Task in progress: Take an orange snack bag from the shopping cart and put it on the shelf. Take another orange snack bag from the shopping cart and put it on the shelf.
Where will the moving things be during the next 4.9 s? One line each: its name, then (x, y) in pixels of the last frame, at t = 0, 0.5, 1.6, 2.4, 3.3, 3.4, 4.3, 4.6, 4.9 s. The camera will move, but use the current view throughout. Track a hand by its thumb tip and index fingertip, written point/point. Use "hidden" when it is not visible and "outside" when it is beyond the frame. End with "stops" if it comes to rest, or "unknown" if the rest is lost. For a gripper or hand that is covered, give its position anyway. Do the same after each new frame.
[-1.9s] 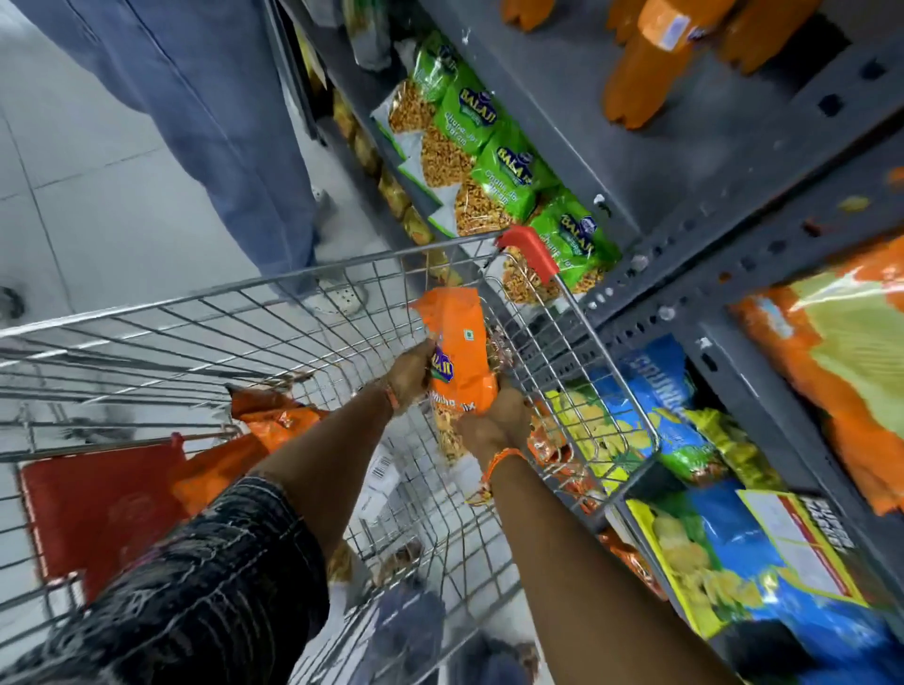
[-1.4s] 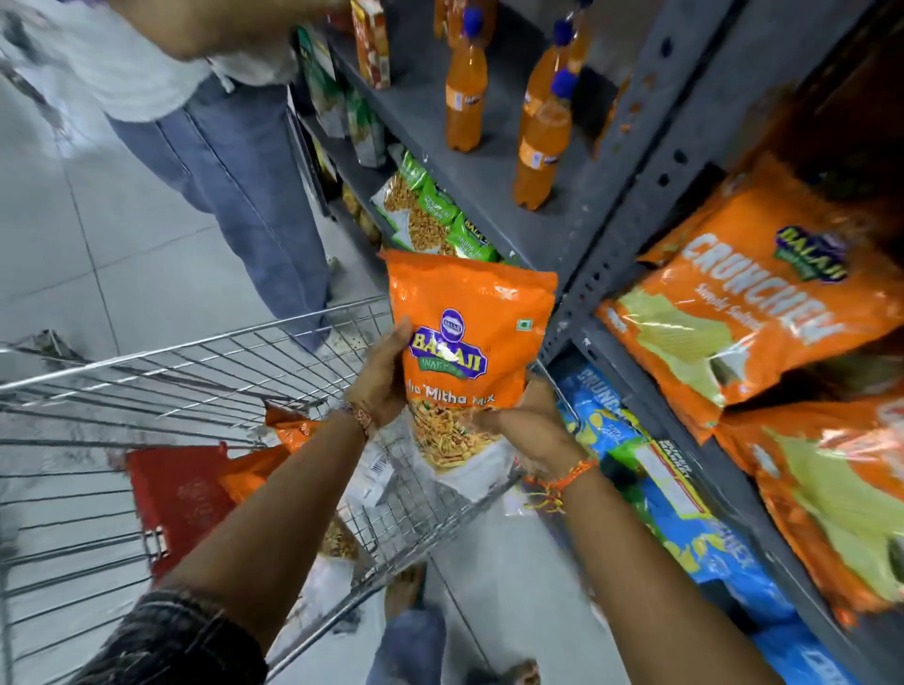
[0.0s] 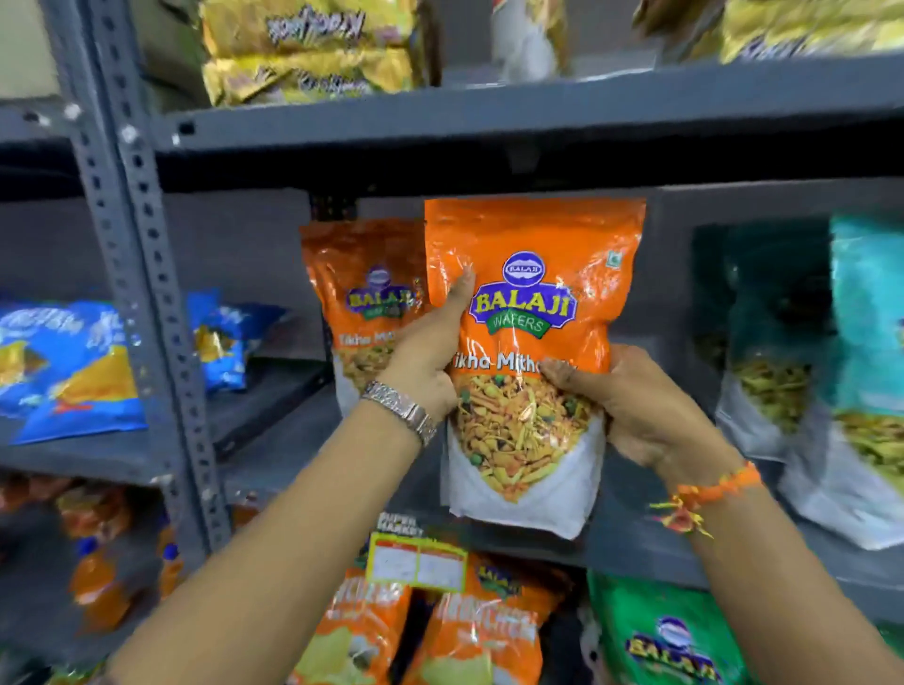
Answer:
orange Balaji snack bag: (525, 364) (563, 318) (558, 323) stops
left hand: (484, 269)/(491, 308) (526, 259)/(517, 280) (430, 302)/(421, 272) outside unknown
right hand: (548, 378)/(536, 357) (568, 333)/(574, 315) (528, 323)/(595, 269) outside outside outside outside outside outside

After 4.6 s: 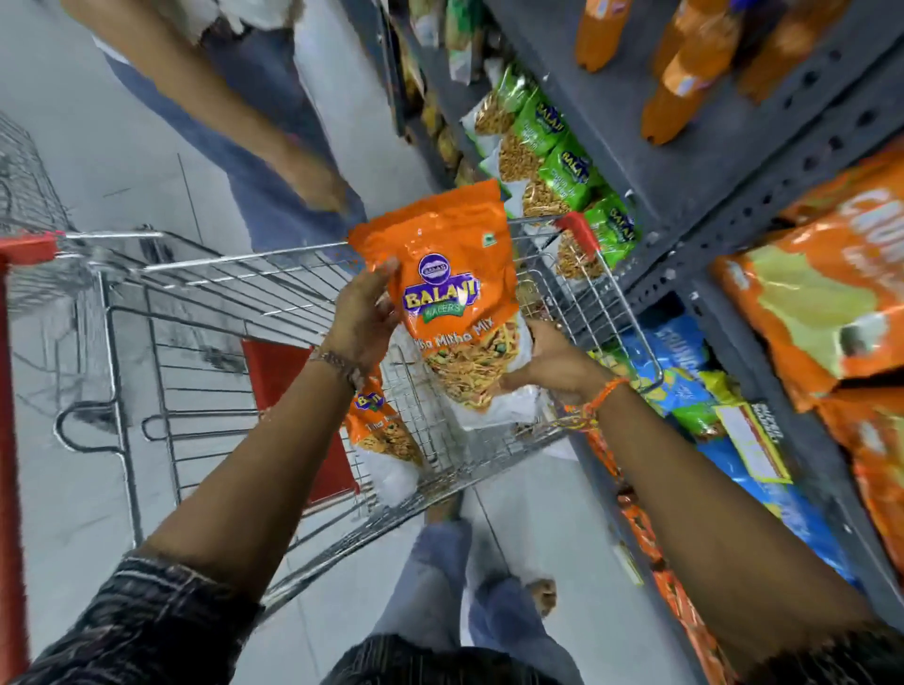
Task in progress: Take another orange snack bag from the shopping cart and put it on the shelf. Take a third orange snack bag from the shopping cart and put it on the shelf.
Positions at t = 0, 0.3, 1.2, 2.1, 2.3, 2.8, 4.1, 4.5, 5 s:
orange Balaji snack bag: (452, 308) (532, 312) hidden hidden hidden hidden hidden hidden hidden
left hand: (398, 269)/(399, 274) (482, 237)/(485, 223) unknown
right hand: (494, 390)/(488, 342) (560, 420)/(549, 347) unknown

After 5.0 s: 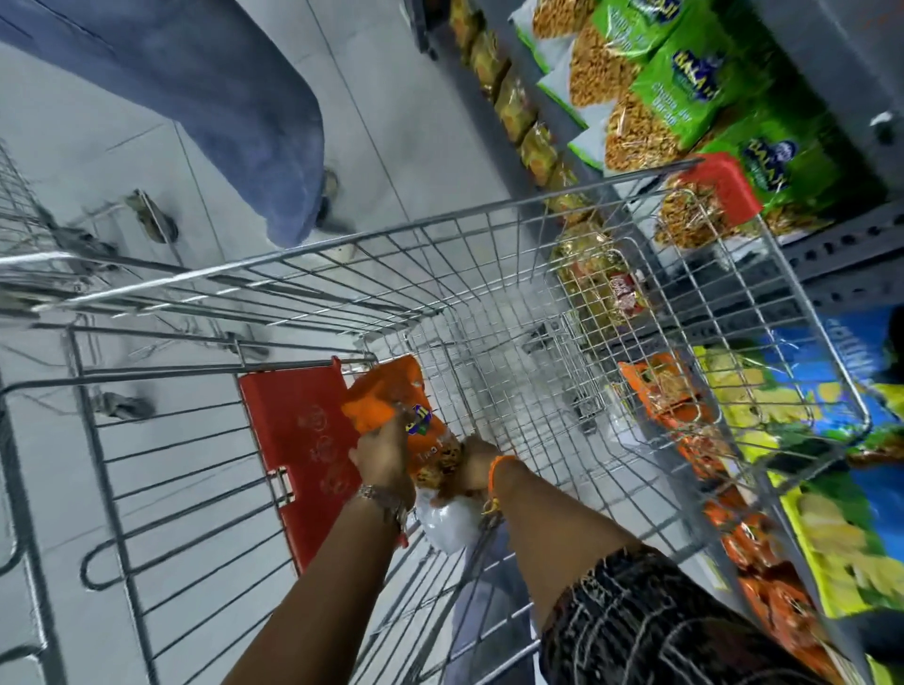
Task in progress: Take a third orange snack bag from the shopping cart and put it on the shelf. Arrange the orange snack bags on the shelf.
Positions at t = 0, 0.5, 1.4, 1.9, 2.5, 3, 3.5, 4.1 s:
orange Balaji snack bag: (421, 446) (444, 417) hidden hidden hidden hidden hidden hidden
left hand: (411, 415)/(411, 427) (422, 442)/(416, 432) unknown
right hand: (430, 506)/(454, 470) (461, 443)/(477, 416) unknown

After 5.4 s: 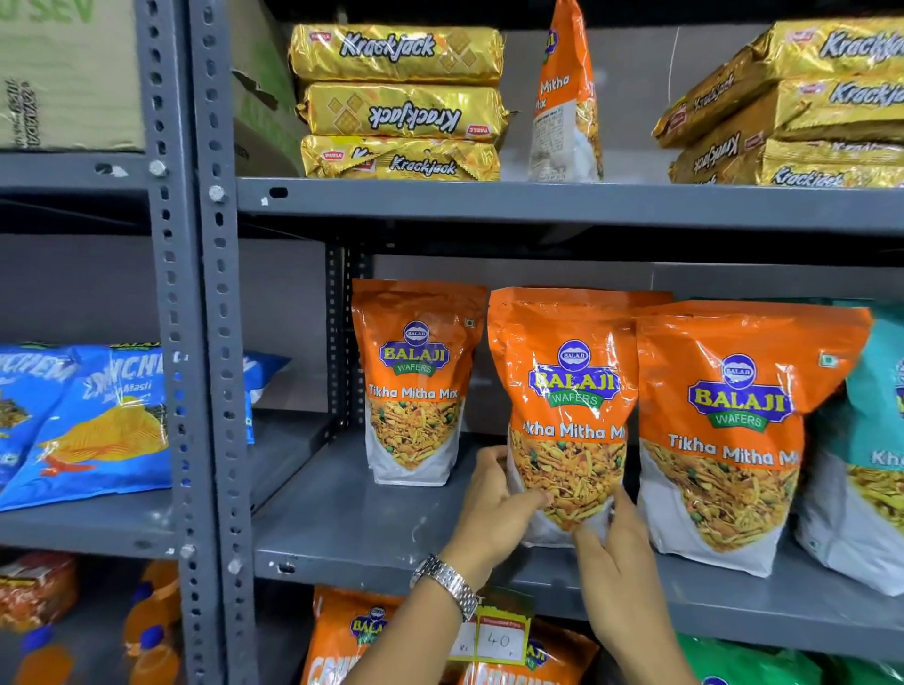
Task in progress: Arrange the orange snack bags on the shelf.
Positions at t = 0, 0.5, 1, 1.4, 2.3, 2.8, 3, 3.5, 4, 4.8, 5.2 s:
orange Balaji snack bag: hidden (581, 391) (581, 391) (581, 391) (581, 391) (581, 391) (581, 391) (581, 391) (584, 385) (595, 390) (598, 385)
orange Balaji snack bag: (568, 417) (449, 413) (386, 413) (382, 412) (397, 408) (388, 409) (391, 411) (377, 410) stops
left hand: (545, 494)/(517, 453) (449, 516)/(394, 456) (385, 513)/(331, 457) (382, 514)/(330, 456) (478, 431)/(435, 399) (373, 481)/(341, 434) (381, 483)/(347, 436) (523, 457)/(498, 414) (564, 404)/(541, 394) (580, 408)/(560, 396) (574, 404)/(541, 393)
right hand: (577, 525)/(583, 474) (482, 519)/(470, 482) (432, 496)/(427, 464) (443, 343)/(441, 348) (624, 493)/(635, 471) (419, 519)/(444, 465) (411, 513)/(445, 460) (539, 499)/(564, 455) (531, 498)/(566, 461) (546, 481)/(585, 457) (552, 485)/(585, 449)

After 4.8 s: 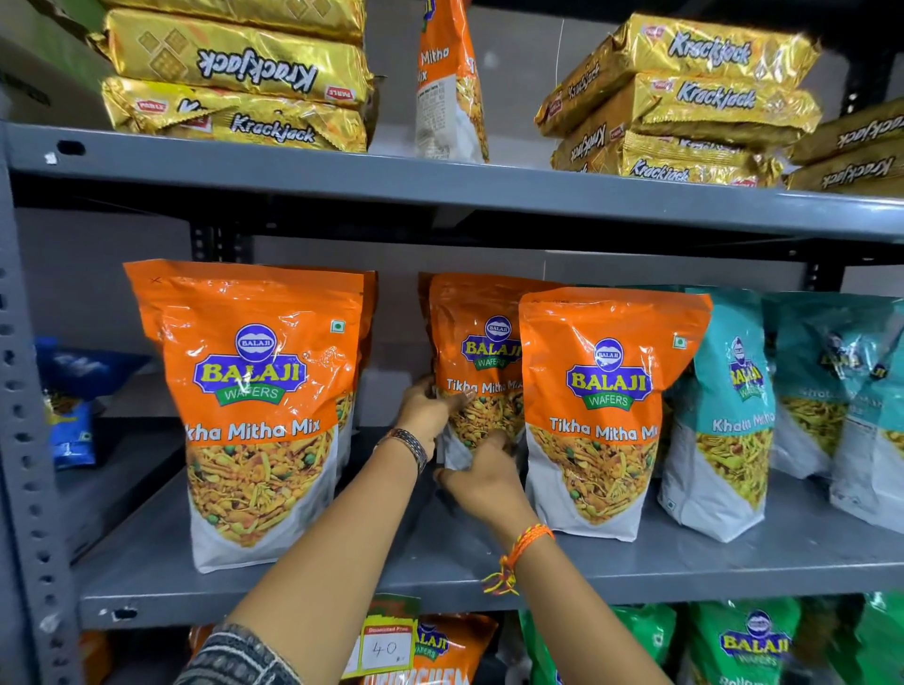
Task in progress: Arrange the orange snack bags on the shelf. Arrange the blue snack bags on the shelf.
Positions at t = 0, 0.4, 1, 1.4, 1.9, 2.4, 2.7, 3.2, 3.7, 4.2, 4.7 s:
orange Balaji snack bag: (483, 379) (482, 374) (501, 365) (501, 365) hidden hidden hidden hidden hidden hidden hidden
orange Balaji snack bag: (603, 412) (603, 412) (597, 411) (535, 415) (507, 415) (498, 411) (497, 410) (488, 407) stops
left hand: (475, 396)/(457, 384) (468, 393)/(438, 383) (602, 516)/(536, 441) (577, 520)/(485, 445) (546, 519)/(454, 447) (541, 509)/(439, 452) (539, 512)/(443, 453) (540, 503)/(456, 458) (767, 468)/(699, 428) (683, 456)/(685, 422) (733, 471)/(679, 417)
right hand: (440, 473)/(480, 444) (442, 478)/(476, 438) (647, 469)/(632, 458) (601, 465)/(576, 475) (580, 342)/(569, 354) (567, 337)/(563, 348) (570, 335)/(561, 344) (743, 421)/(743, 414) (807, 413)/(741, 416) (835, 433)/(745, 426) outside/(847, 440)

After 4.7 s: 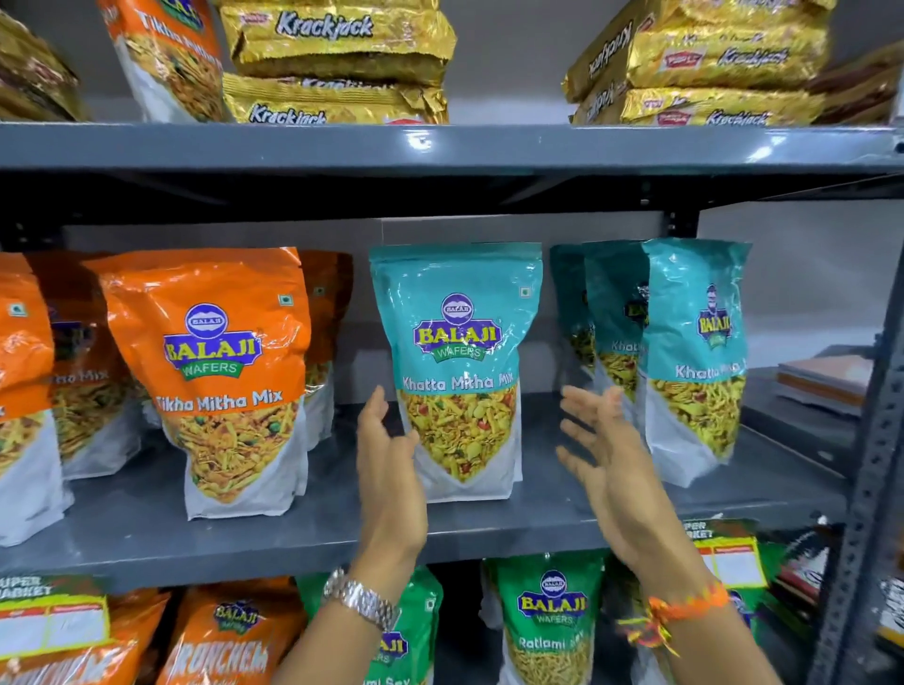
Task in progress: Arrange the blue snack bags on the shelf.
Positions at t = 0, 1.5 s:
left hand: (410, 430)/(387, 378) (643, 395)/(635, 369)
right hand: (625, 398)/(572, 391) (813, 374)/(732, 391)

